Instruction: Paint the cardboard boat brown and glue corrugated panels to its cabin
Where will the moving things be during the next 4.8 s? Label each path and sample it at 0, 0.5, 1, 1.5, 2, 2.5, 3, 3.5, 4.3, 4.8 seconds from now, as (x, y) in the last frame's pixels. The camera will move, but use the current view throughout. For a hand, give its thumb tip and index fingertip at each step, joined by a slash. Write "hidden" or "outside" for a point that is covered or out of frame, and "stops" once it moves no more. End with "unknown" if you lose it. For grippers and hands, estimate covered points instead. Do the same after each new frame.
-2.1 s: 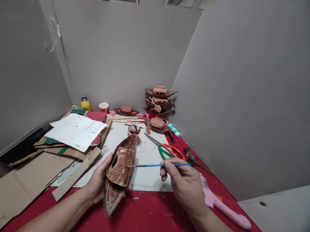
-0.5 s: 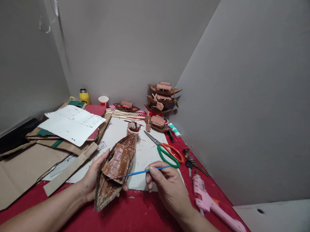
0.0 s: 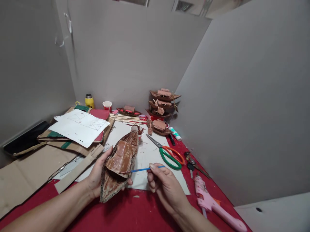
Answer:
brown cardboard boat with curved cabin roof: (120, 166) (114, 163) (115, 163) (117, 164) (117, 165) (120, 167) (110, 153) (110, 154) (114, 155) (118, 162)
thin blue paintbrush: (143, 169) (142, 166) (153, 169) (151, 169) (154, 172) (159, 175) (175, 130) (145, 128) (162, 138) (153, 155)
left hand: (114, 148)/(130, 160) (109, 144)/(126, 155) (111, 145)/(127, 155) (115, 147)/(131, 159) (116, 148)/(130, 160) (116, 151)/(130, 157) (106, 141)/(121, 147) (106, 142)/(116, 143) (111, 145)/(126, 149) (117, 150)/(131, 158)
right hand: (150, 164)/(150, 173) (148, 161)/(148, 168) (162, 168)/(157, 166) (159, 168)/(154, 168) (163, 169)/(158, 170) (166, 176)/(162, 173) (175, 129)/(170, 131) (139, 129)/(139, 127) (168, 136)/(167, 139) (162, 150)/(160, 153)

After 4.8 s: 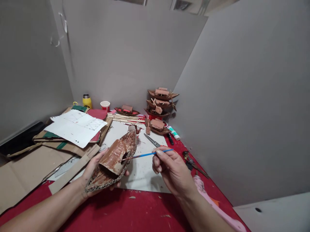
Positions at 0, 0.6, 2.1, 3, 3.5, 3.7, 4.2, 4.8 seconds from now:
brown cardboard boat with curved cabin roof: (112, 162) (114, 164) (114, 167) stops
thin blue paintbrush: (148, 155) (146, 157) (153, 160) (164, 155) (156, 165) stops
left hand: (112, 150)/(127, 158) (114, 152)/(127, 163) (115, 154)/(129, 167) (114, 154)/(130, 166) (113, 155)/(129, 167) (113, 154)/(129, 167) (114, 155)/(130, 170) (115, 156)/(130, 171)
right hand: (157, 150)/(155, 152) (155, 153)/(152, 155) (162, 154)/(159, 157) (168, 152)/(165, 155) (162, 160)/(161, 165) (164, 158)/(161, 160) (161, 160)/(159, 163) (162, 159)/(159, 162)

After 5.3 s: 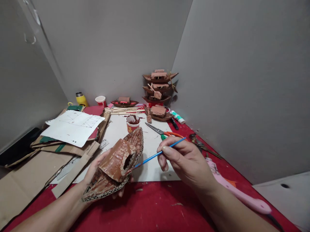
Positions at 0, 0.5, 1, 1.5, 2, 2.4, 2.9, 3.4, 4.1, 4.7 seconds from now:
brown cardboard boat with curved cabin roof: (115, 165) (115, 165) (116, 167) (116, 167) (108, 152) (107, 150) (105, 148) (107, 148) (111, 158) (112, 160)
thin blue paintbrush: (156, 155) (156, 156) (157, 156) (165, 150) (178, 124) (140, 113) (138, 113) (154, 111) (149, 141) (147, 146)
left hand: (114, 152)/(131, 167) (114, 152)/(132, 168) (116, 151)/(131, 164) (114, 152)/(132, 166) (105, 143)/(119, 146) (103, 142)/(116, 144) (99, 140)/(115, 143) (100, 140)/(115, 143) (106, 143)/(123, 150) (108, 144)/(127, 153)
right hand: (161, 147)/(159, 150) (162, 149)/(160, 153) (161, 146)/(162, 155) (172, 143)/(169, 146) (182, 117)/(179, 125) (136, 110)/(138, 114) (135, 111)/(137, 114) (154, 106)/(157, 113) (158, 133)/(160, 141) (155, 137)/(155, 143)

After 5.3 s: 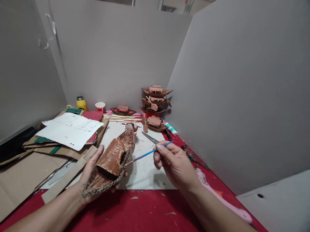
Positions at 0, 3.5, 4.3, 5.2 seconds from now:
brown cardboard boat with curved cabin roof: (110, 164) (107, 176) stops
thin blue paintbrush: (149, 153) (164, 149) (159, 152) (155, 155)
left hand: (108, 148)/(125, 158) (109, 157)/(120, 163) (108, 156)/(120, 163) (110, 158)/(119, 162)
right hand: (156, 144)/(155, 150) (172, 144)/(169, 145) (169, 145)/(164, 147) (164, 151)/(159, 151)

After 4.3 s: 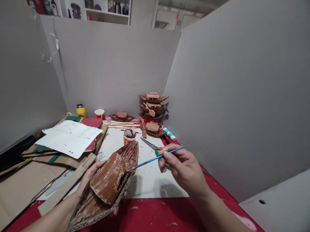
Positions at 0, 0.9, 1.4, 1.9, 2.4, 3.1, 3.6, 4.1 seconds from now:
thin blue paintbrush: (156, 159) (152, 162) (155, 154) (157, 160) (154, 166) (155, 168) (157, 169) (161, 156)
right hand: (165, 152)/(161, 154) (161, 157)/(156, 157) (162, 154)/(158, 154) (163, 154)/(159, 156) (161, 158)/(158, 160) (161, 162)/(157, 164) (164, 163)/(160, 164) (166, 154)/(163, 155)

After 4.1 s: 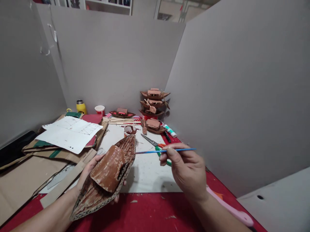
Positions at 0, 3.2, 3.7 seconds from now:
thin blue paintbrush: (162, 151) (162, 160) (159, 169)
right hand: (167, 150)/(164, 151) (167, 157)/(164, 159) (162, 167)/(160, 166)

